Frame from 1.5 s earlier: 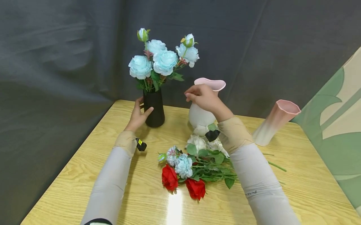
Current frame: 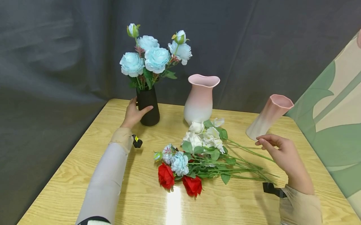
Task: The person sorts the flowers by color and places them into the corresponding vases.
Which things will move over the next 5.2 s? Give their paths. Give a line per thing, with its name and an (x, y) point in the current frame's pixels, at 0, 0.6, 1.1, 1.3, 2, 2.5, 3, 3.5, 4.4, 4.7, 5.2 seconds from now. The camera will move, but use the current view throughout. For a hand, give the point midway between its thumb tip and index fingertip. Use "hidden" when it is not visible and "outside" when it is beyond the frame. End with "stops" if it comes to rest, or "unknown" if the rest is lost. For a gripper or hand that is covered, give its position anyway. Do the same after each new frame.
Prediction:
light blue peony stem: (187, 163) (187, 163) (187, 163) (187, 163) (187, 162) (186, 160) (187, 151) (189, 142) (190, 119) (183, 103) hidden
right hand: (262, 140) (249, 156) (239, 166) (238, 167) (237, 168) (239, 168) (239, 163) (240, 156) (230, 136) (217, 127) unknown

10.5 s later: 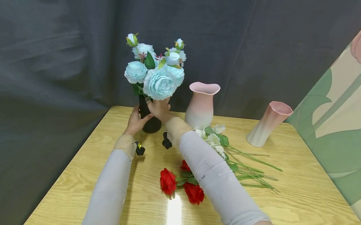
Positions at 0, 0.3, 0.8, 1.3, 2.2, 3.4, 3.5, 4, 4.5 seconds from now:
left hand: (151, 107) (150, 107) (150, 107) (146, 115) (172, 123) (193, 100) (194, 101) (201, 102) (203, 102)
right hand: (153, 95) (158, 95) (166, 97) (180, 97) (209, 93) (249, 116) (249, 120) (242, 137) (236, 149)

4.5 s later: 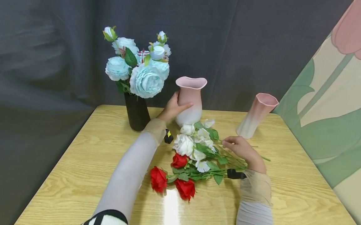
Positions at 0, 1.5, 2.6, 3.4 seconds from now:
white rose stem: (188, 146) (190, 145) (198, 137) (206, 127)
right hand: (226, 142) (224, 155) (231, 150) (234, 142)

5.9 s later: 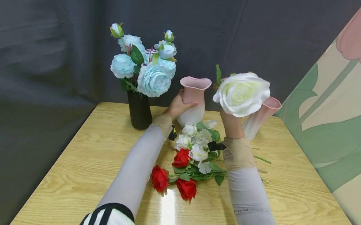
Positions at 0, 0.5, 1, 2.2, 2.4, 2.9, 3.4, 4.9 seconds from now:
white rose stem: hidden hidden hidden (208, 60) (192, 67) (187, 76) stops

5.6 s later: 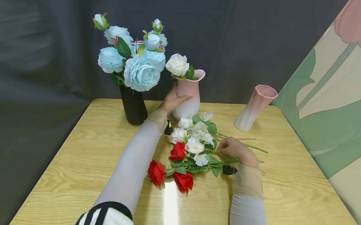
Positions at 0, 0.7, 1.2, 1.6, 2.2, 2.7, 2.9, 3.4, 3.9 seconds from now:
white iris stem: (197, 151) (199, 148) (199, 143) (201, 139) (202, 137) (205, 132) (202, 129) (216, 113) (217, 96)
right hand: (222, 152) (224, 151) (224, 151) (227, 150) (229, 147) (227, 141) (224, 137) (234, 124) (231, 105)

